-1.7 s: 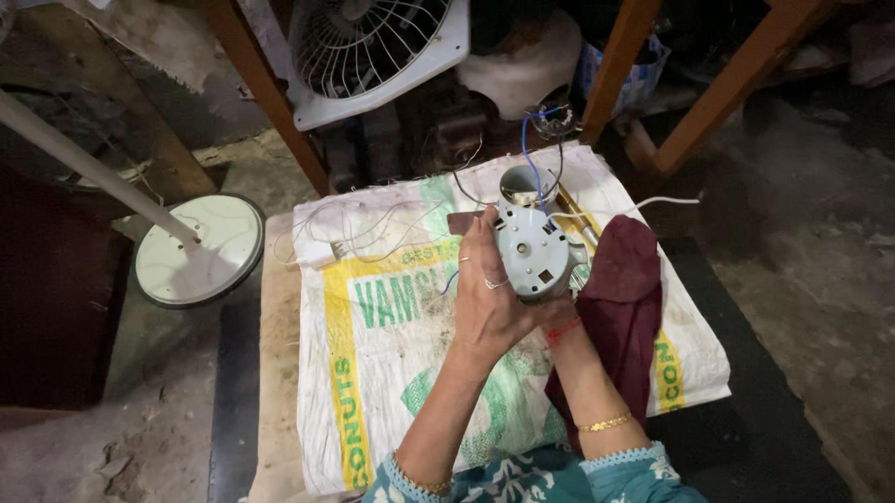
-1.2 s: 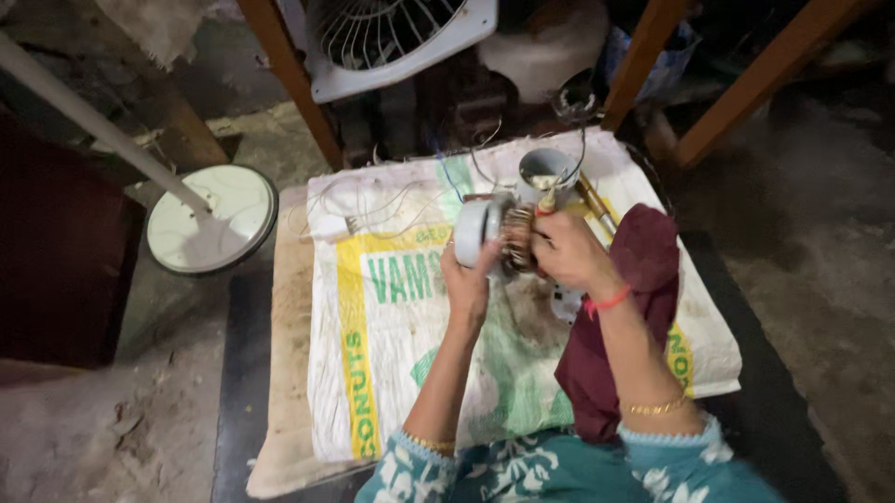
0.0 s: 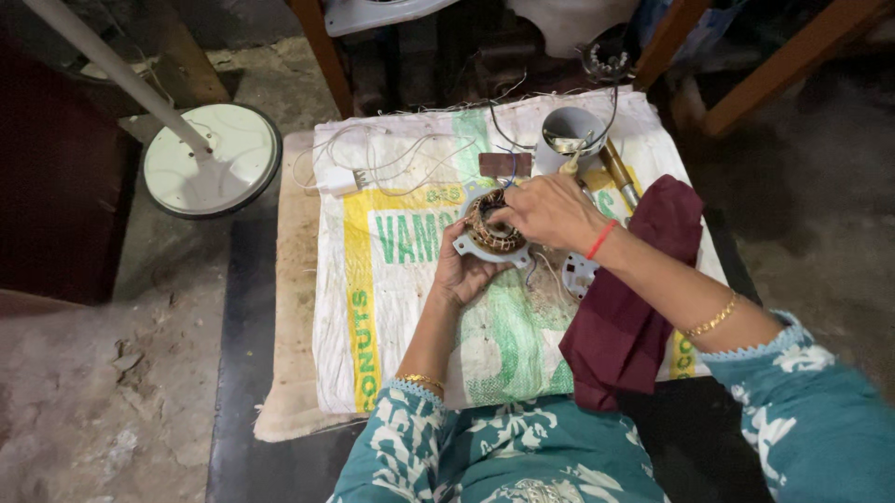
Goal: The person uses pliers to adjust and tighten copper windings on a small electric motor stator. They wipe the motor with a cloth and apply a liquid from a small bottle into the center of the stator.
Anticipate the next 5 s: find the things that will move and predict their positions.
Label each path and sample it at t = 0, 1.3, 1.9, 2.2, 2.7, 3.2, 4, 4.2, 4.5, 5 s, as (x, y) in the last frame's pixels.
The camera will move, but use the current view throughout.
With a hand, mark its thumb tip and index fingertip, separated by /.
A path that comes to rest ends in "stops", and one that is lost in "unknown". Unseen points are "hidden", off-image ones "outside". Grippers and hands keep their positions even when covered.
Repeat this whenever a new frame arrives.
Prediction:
left hand: (460, 221)/(492, 214) (460, 222)/(494, 214) (455, 224)/(485, 213) (464, 230)/(492, 221) (459, 223)/(488, 214) (465, 216)/(489, 215) (460, 212)/(468, 203) (460, 208)/(473, 206) (458, 208)/(475, 204) (457, 207)/(467, 201)
right hand: (497, 221)/(524, 214) (498, 212)/(530, 215) (501, 221)/(527, 219) (523, 224)/(523, 222) (552, 197)/(549, 202) (539, 207)/(531, 217) (524, 192)/(519, 205) (522, 196)/(516, 205) (521, 195)/(515, 200) (539, 249)/(548, 206)

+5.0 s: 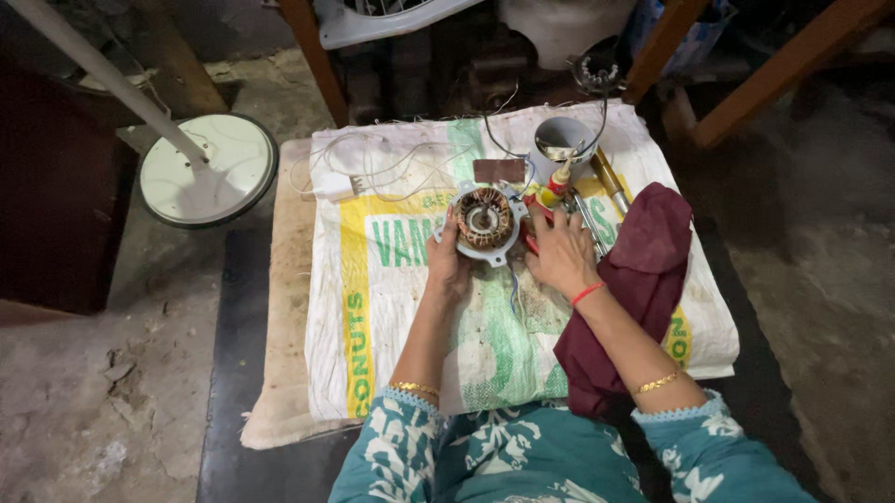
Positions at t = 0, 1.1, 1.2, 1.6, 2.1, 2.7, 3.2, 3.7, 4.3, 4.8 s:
red-handled pliers: (540, 224) (527, 240) (521, 237) (544, 218) (486, 272) (559, 227) (529, 241) (548, 235) (507, 252) (549, 239)
right hand: (532, 257)/(540, 214) (532, 250)/(525, 251) (530, 250)/(522, 245) (546, 237)/(541, 243) (500, 281)/(492, 285) (565, 243)/(554, 261) (540, 258)/(531, 267) (553, 252)/(542, 257) (516, 274)/(514, 285) (563, 254)/(549, 268)

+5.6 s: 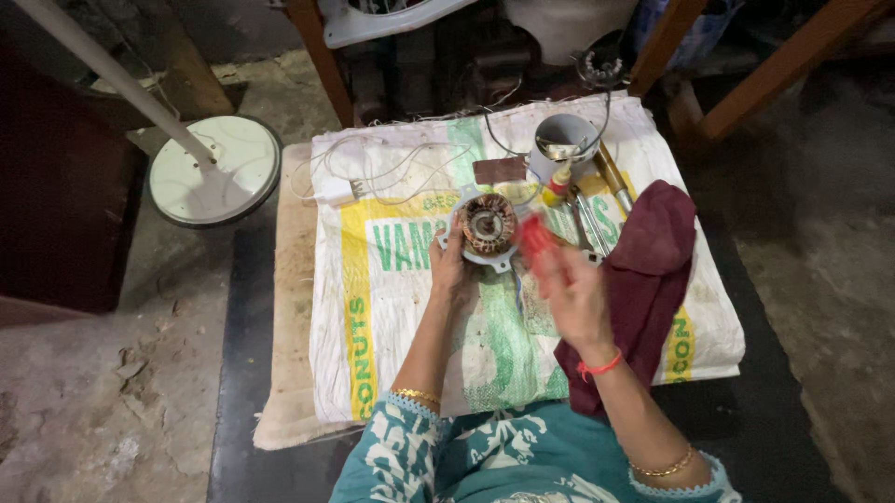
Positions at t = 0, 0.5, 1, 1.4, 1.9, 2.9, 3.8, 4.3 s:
motor with copper windings in grey housing: (488, 229) (490, 232) (484, 231) (490, 237) (489, 232) (488, 229) (482, 228) (468, 220)
red-handled pliers: (537, 242) (528, 273) (530, 219) (544, 206) (568, 171) (555, 189) (560, 220) (572, 225)
right hand: (549, 252)/(541, 266) (557, 304)/(554, 280) (560, 243)/(554, 219) (574, 221)/(567, 203) (598, 188)/(589, 178) (569, 232)/(581, 211) (559, 245)/(580, 229) (526, 220)/(506, 234)

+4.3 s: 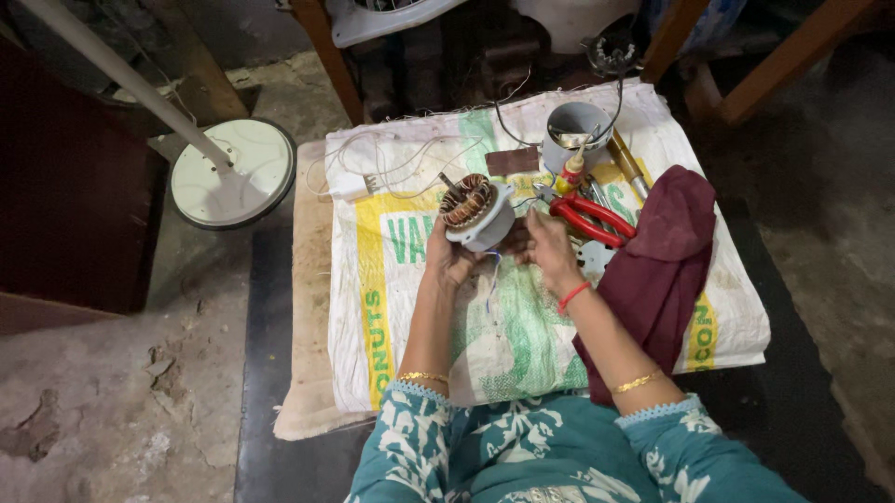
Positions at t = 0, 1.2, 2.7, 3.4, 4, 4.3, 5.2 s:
motor with copper windings in grey housing: (475, 212) (493, 221) (495, 226) (496, 227) (504, 226) (508, 220) (539, 210)
left hand: (445, 210)/(469, 205) (458, 216)/(472, 205) (493, 221)/(439, 221) (500, 234)/(442, 215) (430, 231)/(480, 199) (484, 202)/(528, 171) (508, 197)/(573, 168)
right hand: (533, 210)/(513, 224) (527, 217)/(534, 192) (531, 241)/(535, 208) (507, 257)/(500, 246) (493, 263)/(547, 222) (502, 269)/(534, 237) (518, 263)/(553, 232)

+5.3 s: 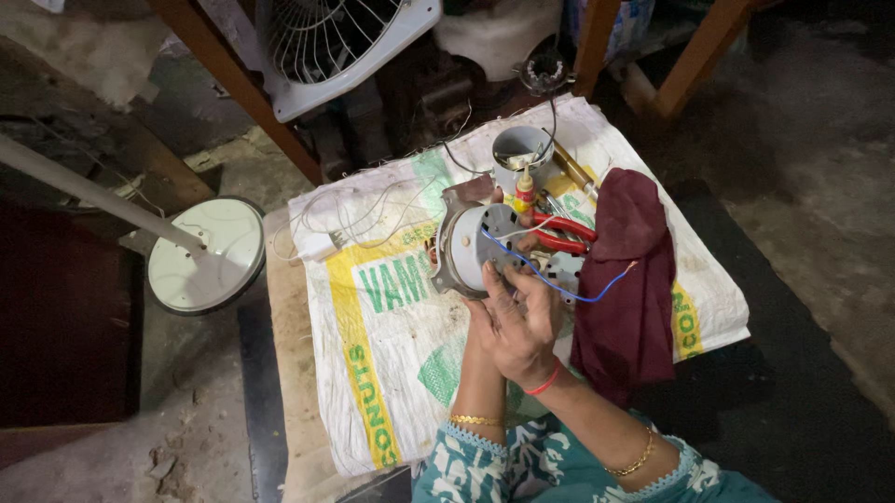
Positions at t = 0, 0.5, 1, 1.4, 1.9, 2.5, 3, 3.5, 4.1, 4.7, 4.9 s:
motor with copper windings in grey housing: (478, 247) (446, 256) (460, 255) (459, 261) (462, 261) (458, 256) (453, 253) stops
left hand: (445, 241)/(502, 200) (408, 260)/(405, 237) (430, 258)/(416, 257) (437, 267)/(445, 261) (433, 267)/(446, 254) (430, 253)/(439, 256) (433, 248)/(432, 259) (431, 248)/(432, 259) (435, 252)/(423, 235) (427, 256)/(407, 243) (422, 256)/(404, 242)
right hand: (467, 298)/(487, 265) (488, 257)/(478, 250) (479, 258)/(477, 256) (481, 259)/(502, 268) (479, 260)/(494, 270) (478, 252)/(500, 269) (474, 245)/(480, 258) (471, 249)/(487, 260) (471, 254)/(483, 265) (504, 208)/(511, 207) (550, 138)/(560, 148)

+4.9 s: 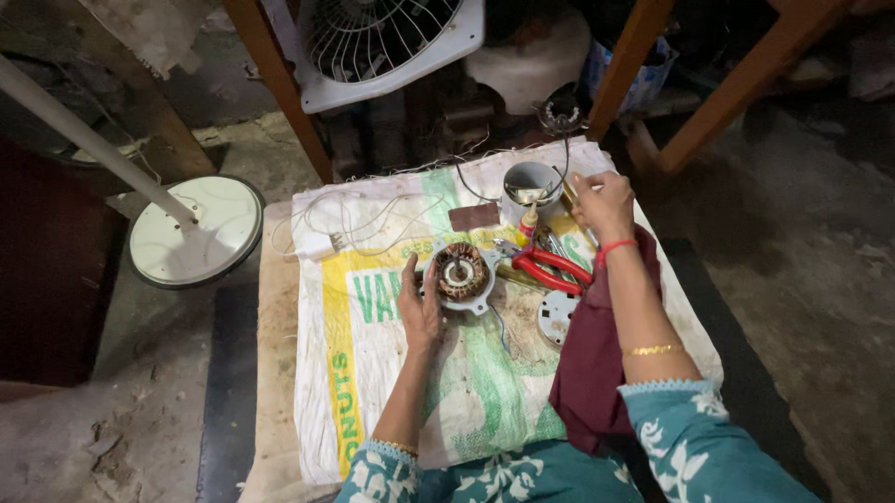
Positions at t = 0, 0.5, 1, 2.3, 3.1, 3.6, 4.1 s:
grey cup-shaped casing with black wires: (531, 193) (534, 189) (529, 146) (373, 267) (388, 240) (397, 248) (398, 255)
left hand: (431, 271)/(414, 254) (423, 271)/(419, 257) (411, 272)/(398, 260) (327, 260)/(344, 238) (357, 239)/(364, 227) (372, 241)/(377, 274) (409, 321)/(416, 339)
right hand: (573, 177)/(579, 188) (557, 192)/(555, 200) (564, 155)/(555, 162) (513, 277)/(512, 273) (557, 268)/(539, 268) (583, 260)/(558, 262) (554, 358)/(550, 287)

